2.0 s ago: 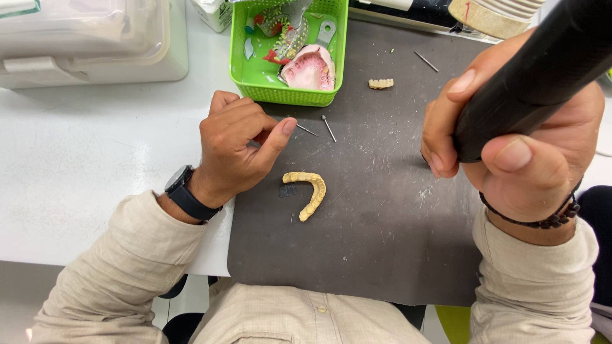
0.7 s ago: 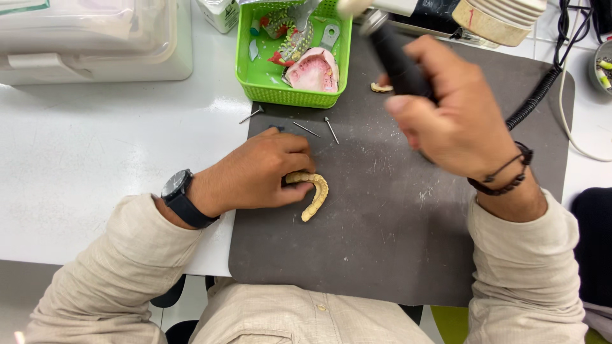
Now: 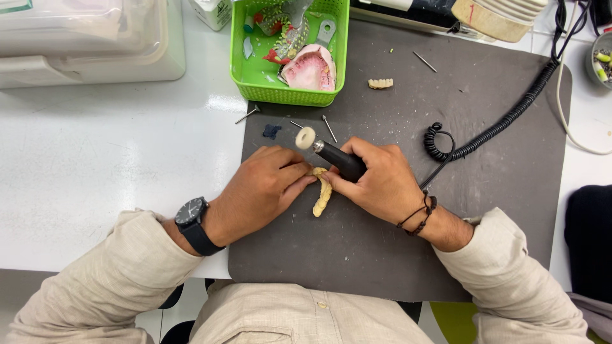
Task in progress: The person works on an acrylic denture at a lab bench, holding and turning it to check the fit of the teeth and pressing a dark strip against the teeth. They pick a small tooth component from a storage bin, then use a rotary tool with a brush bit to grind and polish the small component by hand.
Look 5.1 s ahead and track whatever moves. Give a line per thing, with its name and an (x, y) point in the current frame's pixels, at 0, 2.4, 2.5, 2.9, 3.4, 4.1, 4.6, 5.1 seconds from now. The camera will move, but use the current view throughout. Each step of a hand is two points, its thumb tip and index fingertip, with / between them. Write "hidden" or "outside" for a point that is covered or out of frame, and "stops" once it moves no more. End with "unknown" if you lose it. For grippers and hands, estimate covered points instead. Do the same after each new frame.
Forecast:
black rotary handpiece with polishing wheel: (344, 162) hidden outside (386, 162) (400, 211) (395, 214) (420, 201) (412, 205)
yellow dental arch model: (325, 184) (340, 175) (340, 175) (339, 177) (342, 182) stops
small tooth crown: hidden hidden hidden hidden (343, 200) (337, 219) (344, 225) (343, 231)
left hand: (310, 183)/(312, 171) (323, 177)/(322, 161) (322, 175)/(322, 160) (325, 175)/(328, 161) (336, 209)/(349, 198) (337, 236)/(337, 216) (340, 241)/(343, 222) (337, 245)/(342, 226)

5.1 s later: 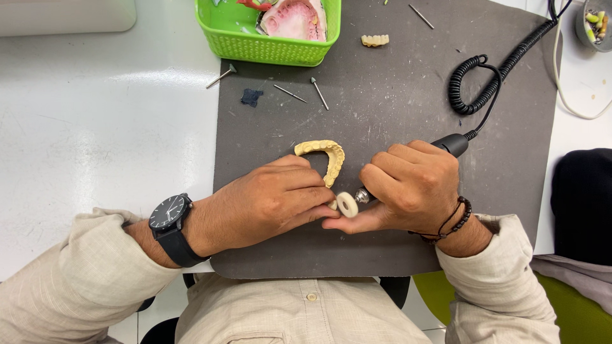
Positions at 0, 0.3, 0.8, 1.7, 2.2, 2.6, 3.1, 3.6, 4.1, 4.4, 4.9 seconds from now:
black rotary handpiece with polishing wheel: (406, 172) (404, 173) (405, 173) (404, 176) (412, 176) (411, 176) (397, 195) (397, 198) (416, 178) (413, 182) (412, 184)
small tooth crown: (333, 204) (331, 208) (332, 208) (331, 212) (336, 208) (335, 208) (333, 199) (332, 197) (337, 219) (336, 224) (336, 227)
left hand: (327, 220)/(332, 199) (326, 223)/(331, 202) (326, 224)/(330, 205) (326, 225)/(330, 206) (328, 224)/(337, 204) (322, 220)/(342, 198) (326, 208)/(337, 191) (328, 207)/(344, 195) (330, 218)/(344, 220) (330, 224)/(338, 229) (329, 226)/(338, 233)
right hand: (322, 225)/(391, 194) (322, 228)/(389, 197) (322, 229)/(389, 196) (322, 230)/(391, 198) (327, 226)/(393, 193) (334, 217)/(389, 192) (339, 211)/(339, 193) (347, 210)/(340, 197) (329, 226)/(395, 201) (320, 230)/(394, 207) (322, 232)/(393, 208)

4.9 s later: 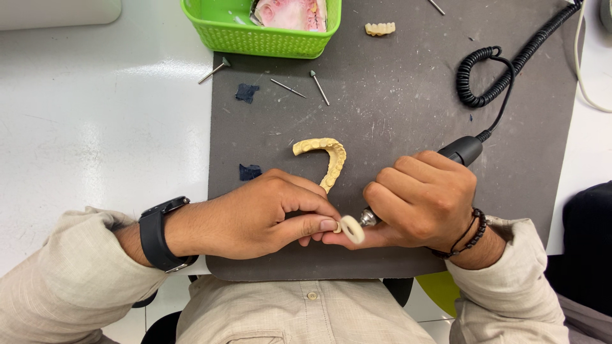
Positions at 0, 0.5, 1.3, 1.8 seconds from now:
right hand: (322, 233)/(398, 209) (335, 229)/(397, 201) (322, 239)/(403, 211) (320, 241)/(392, 213)

